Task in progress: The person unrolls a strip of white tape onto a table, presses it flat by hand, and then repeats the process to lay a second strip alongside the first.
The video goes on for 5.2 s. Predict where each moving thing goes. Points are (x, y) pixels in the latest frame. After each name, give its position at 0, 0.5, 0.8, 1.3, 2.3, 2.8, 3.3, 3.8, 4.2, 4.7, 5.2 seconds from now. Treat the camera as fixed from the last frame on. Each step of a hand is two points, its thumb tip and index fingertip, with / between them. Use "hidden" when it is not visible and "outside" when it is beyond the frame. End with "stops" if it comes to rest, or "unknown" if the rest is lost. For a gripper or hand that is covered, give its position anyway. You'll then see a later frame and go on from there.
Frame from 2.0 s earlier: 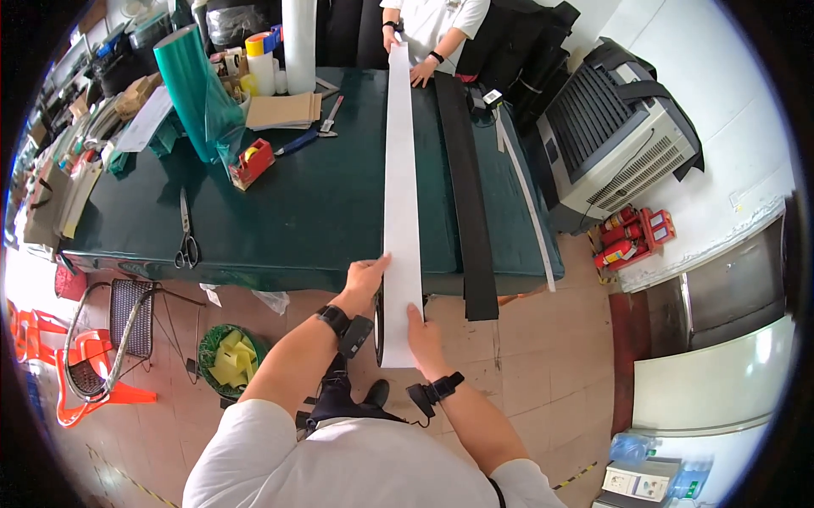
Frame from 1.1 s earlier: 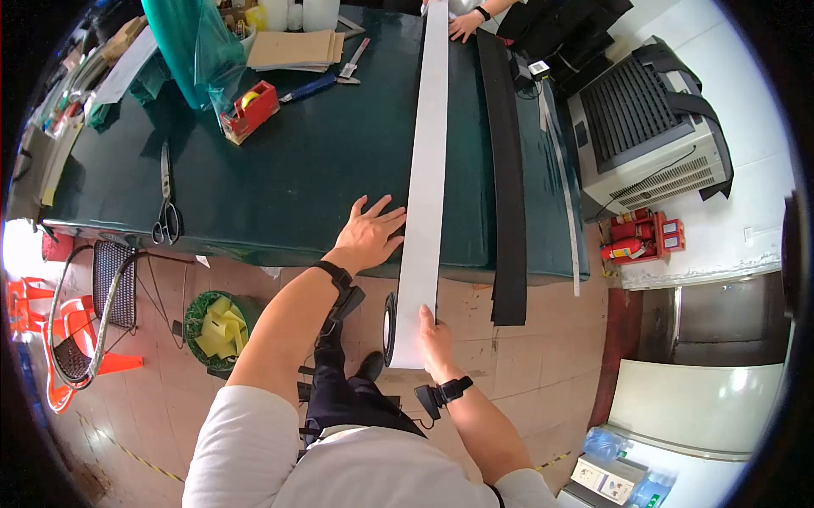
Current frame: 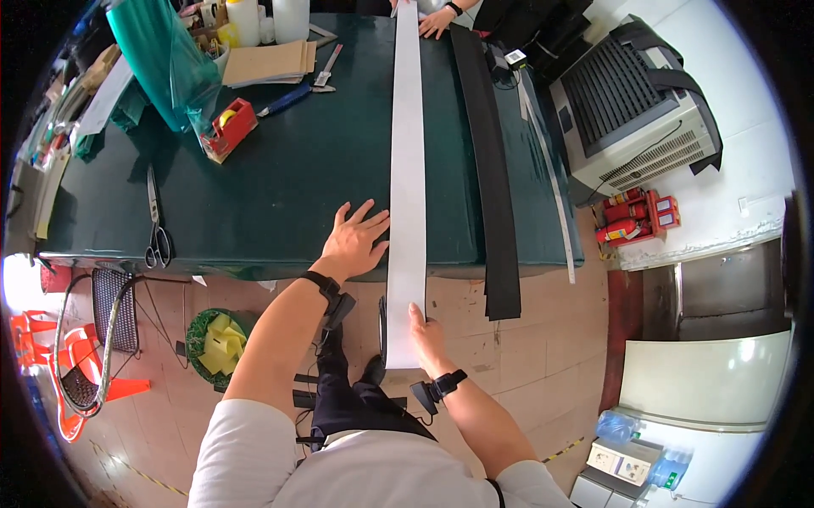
roll of white tape: (402, 333) (400, 330) (399, 331) (395, 337) (390, 330) (394, 335) (395, 325) (394, 340) (397, 330) (397, 340) (396, 349)
right hand: (412, 305)/(412, 333) (408, 305)/(409, 331) (406, 304)/(411, 331) (404, 313)/(408, 335) (405, 302)/(394, 326) (404, 341)/(403, 326) (424, 300)/(406, 307) (414, 332)/(402, 321) (417, 311)/(405, 310) (413, 337)/(401, 319) (398, 368)/(405, 337)

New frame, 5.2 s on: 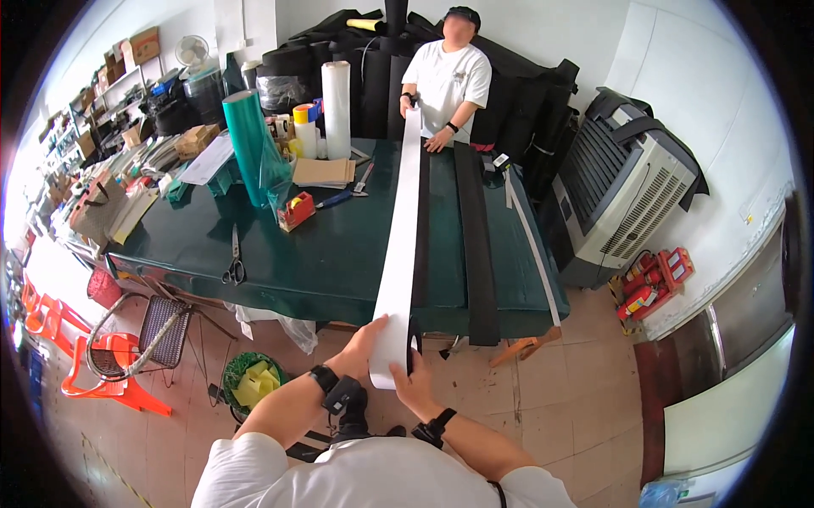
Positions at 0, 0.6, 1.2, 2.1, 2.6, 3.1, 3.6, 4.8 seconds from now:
roll of white tape: (393, 352) (409, 351) (407, 350) (408, 351) (408, 358) (403, 348) (413, 361) (410, 367)
left hand: (382, 312)/(397, 332) (410, 355)/(392, 349) (417, 343)/(390, 349) (409, 335)/(394, 345) (404, 322)/(408, 343) (412, 354)/(391, 353) (397, 304)/(386, 296) (400, 295)/(403, 276)
right hand: (392, 363)/(402, 348) (426, 330)/(414, 343) (421, 331)/(416, 352) (421, 339)/(418, 345) (414, 344)/(412, 356) (421, 323)/(412, 340) (424, 335)/(424, 356) (422, 346)/(427, 371)

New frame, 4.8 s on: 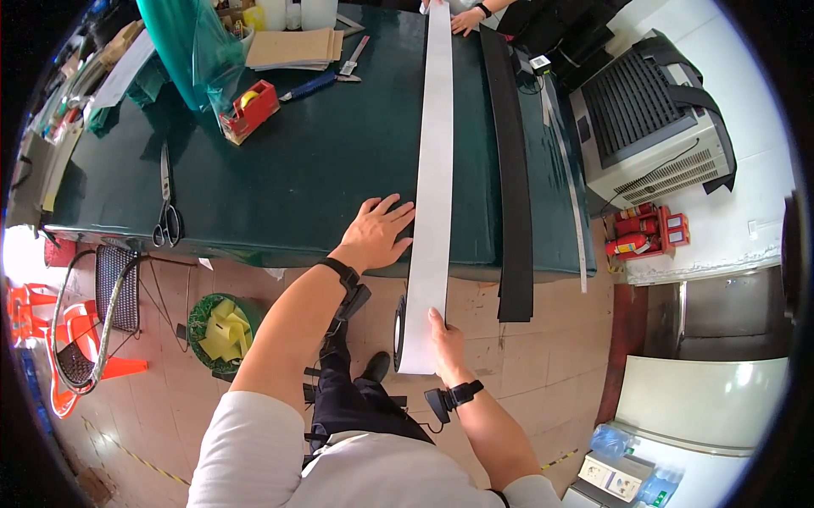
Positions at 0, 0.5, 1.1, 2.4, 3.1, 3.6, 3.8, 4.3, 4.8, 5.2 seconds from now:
roll of white tape: (417, 335) (417, 335) (415, 338) (408, 342) (408, 319) (415, 320) (422, 325) (403, 333) (401, 339) (403, 328)
left hand: (407, 238)/(412, 209) (406, 239)/(412, 209) (404, 239)/(409, 207) (439, 186)/(433, 155) (408, 275)/(420, 286) (424, 313)/(387, 308) (424, 324)/(398, 314) (397, 301)/(391, 306) (401, 317)/(402, 312) (407, 332)/(379, 313)
right hand: (433, 309)/(437, 339) (428, 310)/(428, 337) (424, 308)/(426, 338) (416, 315)/(417, 341) (418, 304)/(414, 304) (438, 293)/(416, 294) (440, 295)/(426, 298) (415, 344)/(415, 322) (407, 330)/(413, 320) (426, 309)/(410, 301)

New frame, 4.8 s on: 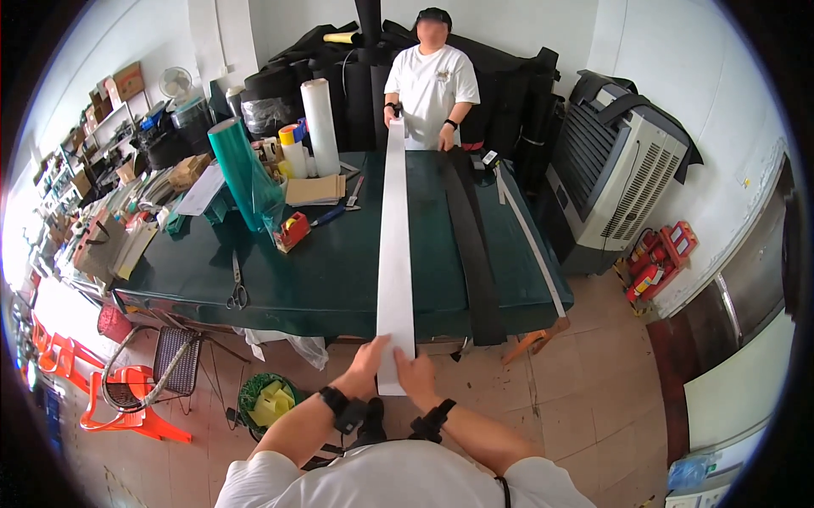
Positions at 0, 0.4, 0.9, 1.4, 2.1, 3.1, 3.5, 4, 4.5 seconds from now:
roll of white tape: (394, 362) (396, 356) (395, 363) (396, 352) (401, 344) (407, 355) (406, 359) (407, 357) (415, 373)
left hand: (386, 336)/(394, 343) (394, 351)/(379, 347) (385, 332)/(394, 342) (405, 363)/(380, 345) (414, 348)/(384, 337) (410, 357)/(392, 350) (405, 348)/(389, 357) (404, 325)/(399, 346) (386, 307)/(386, 299)
right hand: (395, 352)/(407, 355) (407, 336)/(403, 342) (396, 367)/(405, 360) (416, 324)/(406, 339) (419, 317)/(412, 337) (415, 339)/(417, 350) (413, 342)/(412, 351) (415, 337)/(412, 350) (430, 350)/(431, 371)

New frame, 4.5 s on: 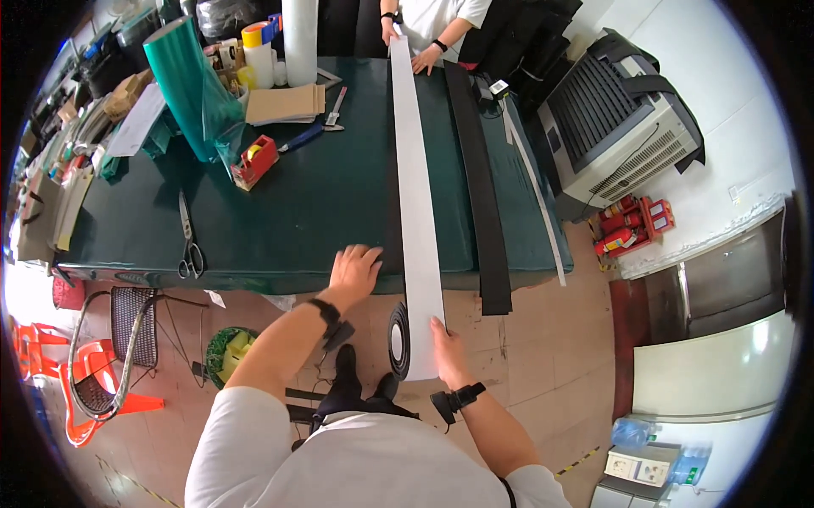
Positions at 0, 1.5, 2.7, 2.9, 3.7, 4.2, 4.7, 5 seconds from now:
roll of white tape: (415, 342) (396, 344) (400, 345) (399, 345) (396, 351) (399, 351) (399, 335) (405, 337)
right hand: (434, 318)/(430, 336) (408, 315)/(409, 341) (408, 317)/(410, 341) (406, 318)/(409, 341) (402, 327)/(405, 345) (408, 326)/(408, 349) (405, 331)/(410, 331) (415, 331)/(408, 324)

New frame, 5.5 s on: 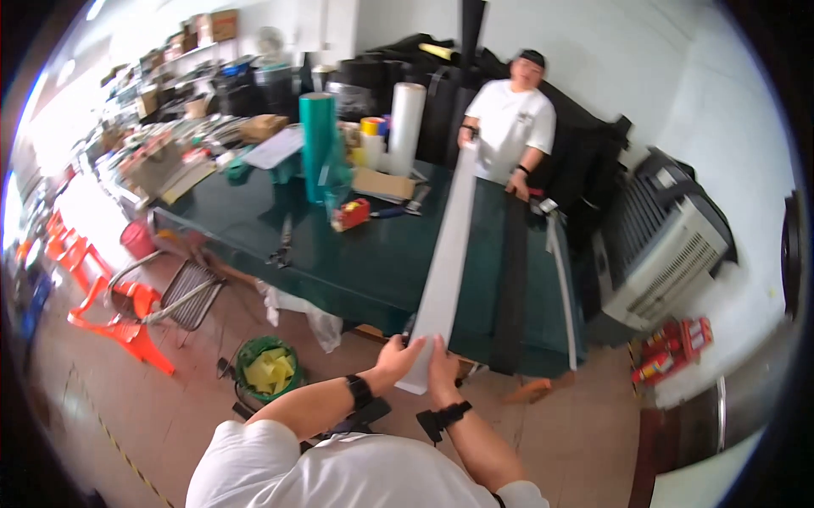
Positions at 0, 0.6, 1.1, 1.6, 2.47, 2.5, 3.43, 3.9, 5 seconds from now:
left hand: (422, 338)/(409, 341) (440, 352)/(415, 338) (425, 326)/(427, 340) (420, 377)/(404, 350) (425, 345)/(423, 352) (424, 337)/(428, 353) (431, 344)/(416, 352) (435, 343)/(420, 352) (434, 309)/(429, 314)
right hand: (432, 336)/(426, 346) (461, 334)/(442, 334) (424, 367)/(436, 359) (443, 341)/(431, 353) (429, 355)/(428, 361) (425, 359)/(428, 361) (435, 357)/(430, 359) (441, 343)/(434, 359) (455, 348)/(444, 366)

